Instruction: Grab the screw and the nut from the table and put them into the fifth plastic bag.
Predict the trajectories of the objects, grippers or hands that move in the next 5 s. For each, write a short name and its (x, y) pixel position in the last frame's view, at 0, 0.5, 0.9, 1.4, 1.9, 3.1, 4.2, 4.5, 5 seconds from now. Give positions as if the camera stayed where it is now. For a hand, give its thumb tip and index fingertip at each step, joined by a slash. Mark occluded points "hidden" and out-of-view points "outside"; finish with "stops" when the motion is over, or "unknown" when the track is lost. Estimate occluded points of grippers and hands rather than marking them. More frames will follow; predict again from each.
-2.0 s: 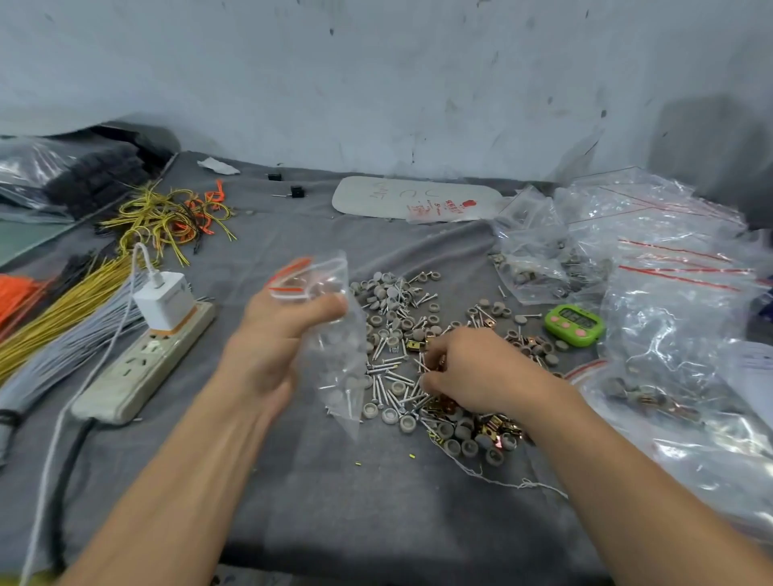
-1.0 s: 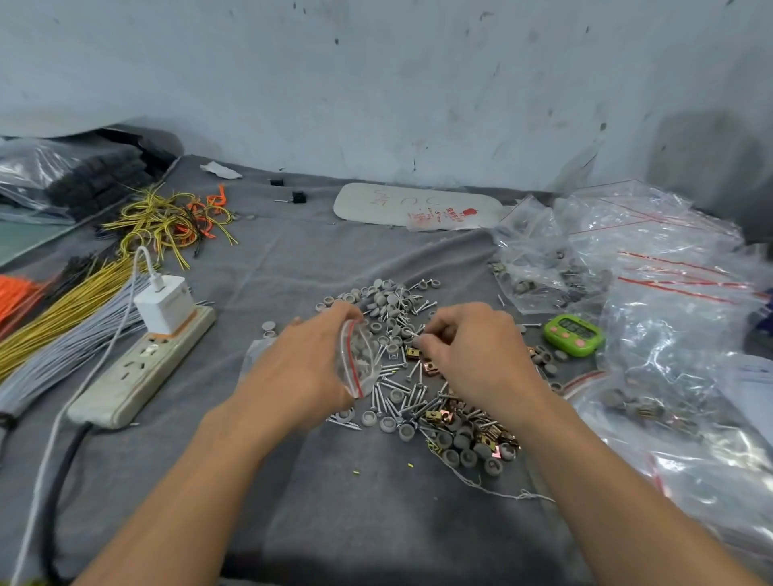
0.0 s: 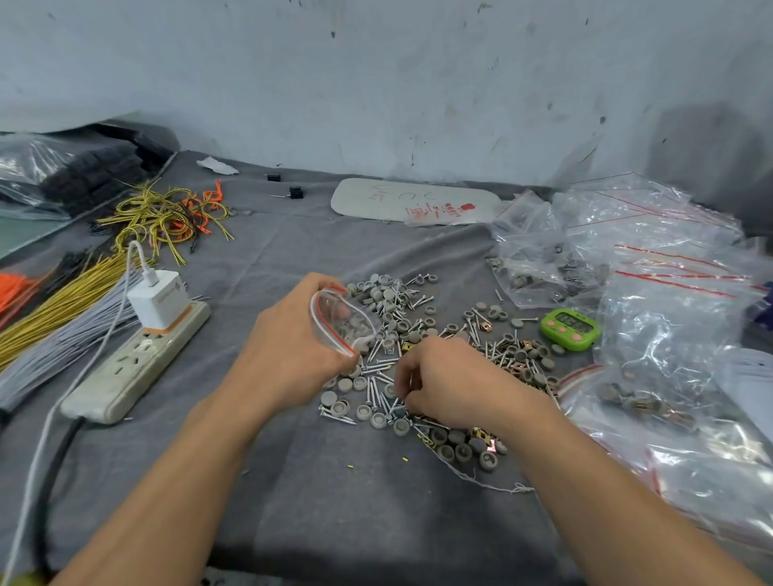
clear zip bag with red seal: (338, 329) (347, 334) (352, 339) (355, 337) (320, 326) (304, 329) (359, 343) (372, 355) (299, 314)
silver screw: hidden (404, 361) (401, 324) hidden hidden hidden hidden hidden hidden
silver screw: hidden hidden hidden hidden hidden (404, 375) (391, 328) hidden hidden
left hand: (358, 353)/(345, 296) (367, 363)/(354, 302) (372, 363)/(360, 308) (391, 359)/(364, 306) (320, 275)/(337, 262) (230, 262)/(289, 267) (377, 363)/(368, 302) (393, 385)/(393, 320) (286, 250)/(303, 249)
right hand: (416, 394)/(401, 399) (411, 359)/(400, 364) (405, 327)/(414, 332) (408, 324)/(385, 301) (411, 394)/(381, 398) (420, 369)/(405, 380) (410, 330)/(398, 331) (366, 338)/(378, 364) (419, 396)/(411, 400)

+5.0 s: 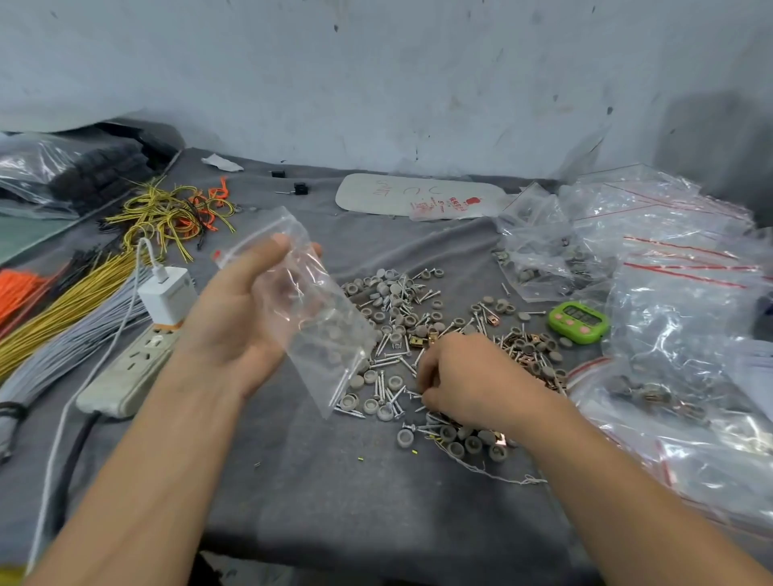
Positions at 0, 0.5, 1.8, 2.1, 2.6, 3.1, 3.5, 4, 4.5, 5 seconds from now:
clear zip bag with red seal: (308, 308) (297, 304) (365, 317) (343, 302) (375, 333) (344, 294) (350, 294) (355, 303) (378, 311) (363, 297)
left hand: (295, 244)/(311, 243) (239, 218)/(305, 247) (396, 343)/(375, 284) (374, 325)/(348, 269) (386, 352)/(378, 291) (380, 323)/(353, 265) (367, 314)/(353, 260) (368, 327)/(358, 271) (391, 333)/(383, 276) (390, 321)/(368, 263)
right hand: (428, 389)/(419, 393) (435, 385)/(424, 392) (439, 303)/(421, 293) (432, 379)/(420, 373) (424, 328)/(414, 333) (484, 301)/(466, 297) (477, 334)/(474, 333) (481, 334)/(465, 331) (402, 301)/(394, 290) (447, 310)/(444, 309)

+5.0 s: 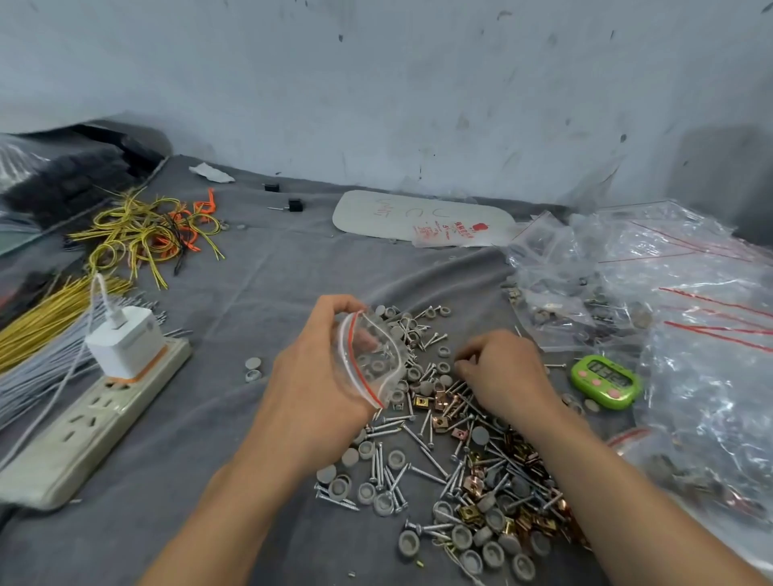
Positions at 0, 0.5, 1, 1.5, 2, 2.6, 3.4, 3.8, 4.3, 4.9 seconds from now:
clear zip bag with red seal: (362, 360) (375, 371) (360, 358) (367, 349) (288, 317) (360, 360) (362, 365) (352, 353) (363, 366) (363, 364)
left hand: (393, 389)/(369, 319) (403, 402)/(387, 327) (389, 392)/(369, 314) (409, 409)/(370, 271) (339, 323)/(279, 230) (388, 395)/(370, 304) (391, 387)/(358, 290) (384, 383)/(345, 280) (394, 382)/(362, 287) (395, 389)/(362, 292)
right hand: (455, 360)/(452, 358) (388, 348)/(390, 342) (441, 377)/(435, 370) (451, 382)/(440, 381) (448, 361)/(451, 361) (444, 330)/(428, 325) (371, 367)/(353, 341) (435, 380)/(430, 380) (374, 350)/(364, 347) (421, 384)/(431, 386)

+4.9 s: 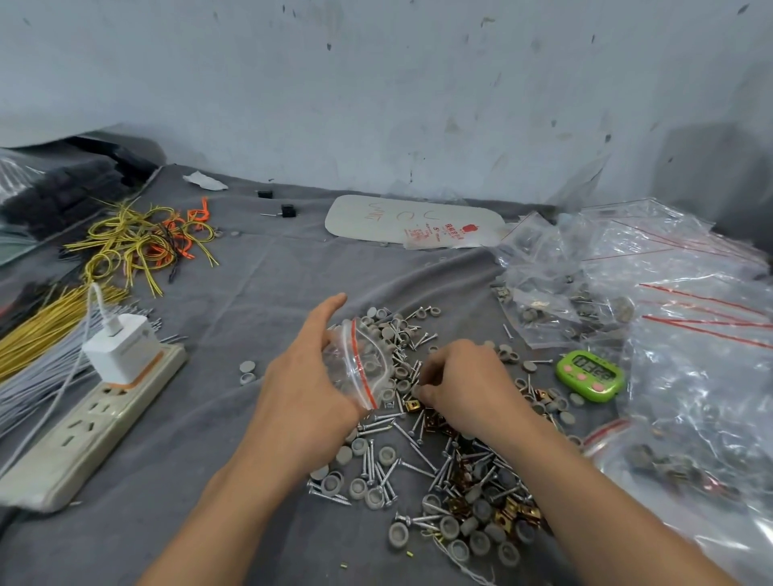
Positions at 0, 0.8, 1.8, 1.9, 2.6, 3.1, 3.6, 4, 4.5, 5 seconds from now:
clear zip bag with red seal: (353, 364) (362, 370) (375, 380) (378, 385) (379, 390) (382, 394) (381, 393) (386, 392) (370, 375) (372, 379)
copper-colored square clip nut: hidden hidden (465, 410) (468, 405) (435, 392) (425, 418) (408, 398) (404, 389) hidden hidden
left hand: (384, 387)/(350, 294) (390, 390)/(364, 297) (391, 408)/(374, 317) (393, 412)/(376, 318) (391, 411)/(380, 318) (389, 413)/(376, 312) (383, 420)/(378, 314) (406, 415)/(388, 320) (372, 392)/(361, 308) (377, 389)/(362, 308)
right hand: (411, 383)/(421, 385) (471, 380)/(465, 377) (462, 391)/(460, 402) (465, 391)/(461, 403) (441, 407)/(428, 385) (426, 428)/(419, 409) (410, 420)/(404, 394) (408, 404)/(403, 381) (456, 399)/(439, 403) (452, 401)/(431, 404)

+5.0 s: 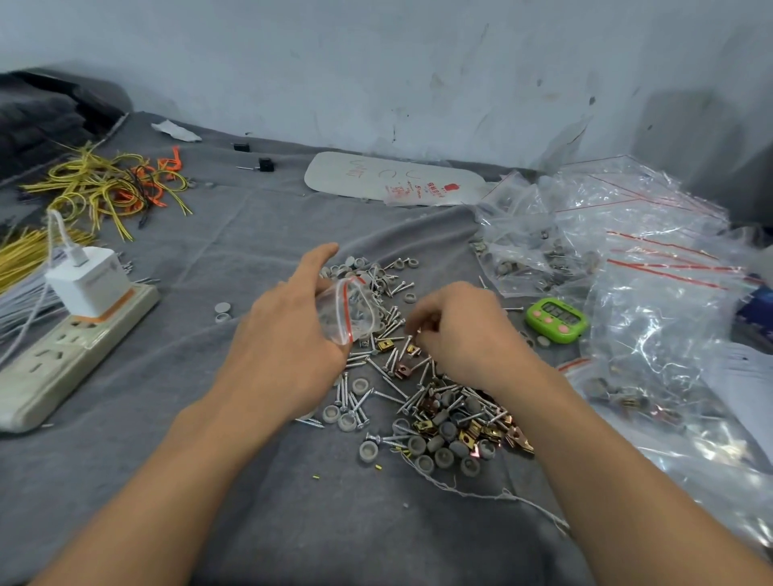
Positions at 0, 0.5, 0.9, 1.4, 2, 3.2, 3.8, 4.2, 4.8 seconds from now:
left hand: (351, 321)/(335, 240) (344, 325)/(336, 255) (337, 321)/(332, 251) (339, 333)/(339, 254) (341, 317)/(340, 251) (346, 325)/(335, 257) (347, 327)/(340, 261) (351, 326)/(344, 258) (353, 329)/(345, 260)
right hand: (424, 338)/(403, 340) (397, 291)/(383, 286) (405, 341)/(411, 337) (395, 309)/(392, 315) (439, 314)/(435, 321) (449, 284)/(440, 278) (457, 311)/(458, 315) (471, 300)/(466, 310) (510, 343)/(497, 329)

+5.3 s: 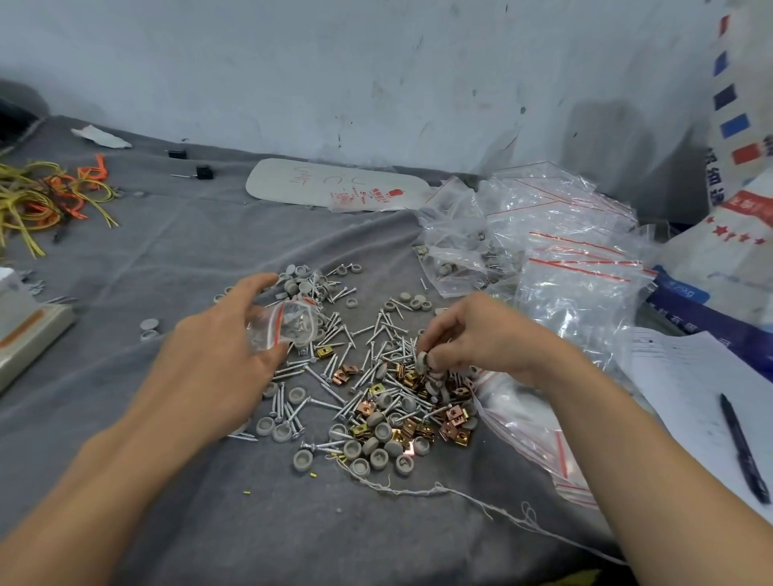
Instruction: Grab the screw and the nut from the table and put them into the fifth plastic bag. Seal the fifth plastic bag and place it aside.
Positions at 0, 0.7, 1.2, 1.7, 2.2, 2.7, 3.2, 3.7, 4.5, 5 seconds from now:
clear zip bag with red seal: (283, 325) (285, 328) (285, 329) (285, 326) (266, 325) (257, 319) (305, 347) (330, 344) (304, 343) (344, 267)
left hand: (287, 343)/(279, 276) (288, 342)/(281, 280) (286, 345)/(278, 280) (285, 343)/(280, 274) (282, 334)/(282, 271) (255, 267)/(281, 255) (272, 291)/(262, 297) (288, 288)/(285, 286) (284, 305)/(291, 259) (326, 377)/(343, 338)
right hand: (429, 368)/(421, 360) (429, 340)/(412, 333) (434, 320)/(421, 327) (407, 323)/(407, 325) (266, 316)/(254, 304) (301, 297)/(296, 257) (355, 274)/(355, 278) (384, 273)/(386, 278) (343, 282)/(338, 281) (392, 226)/(391, 224)

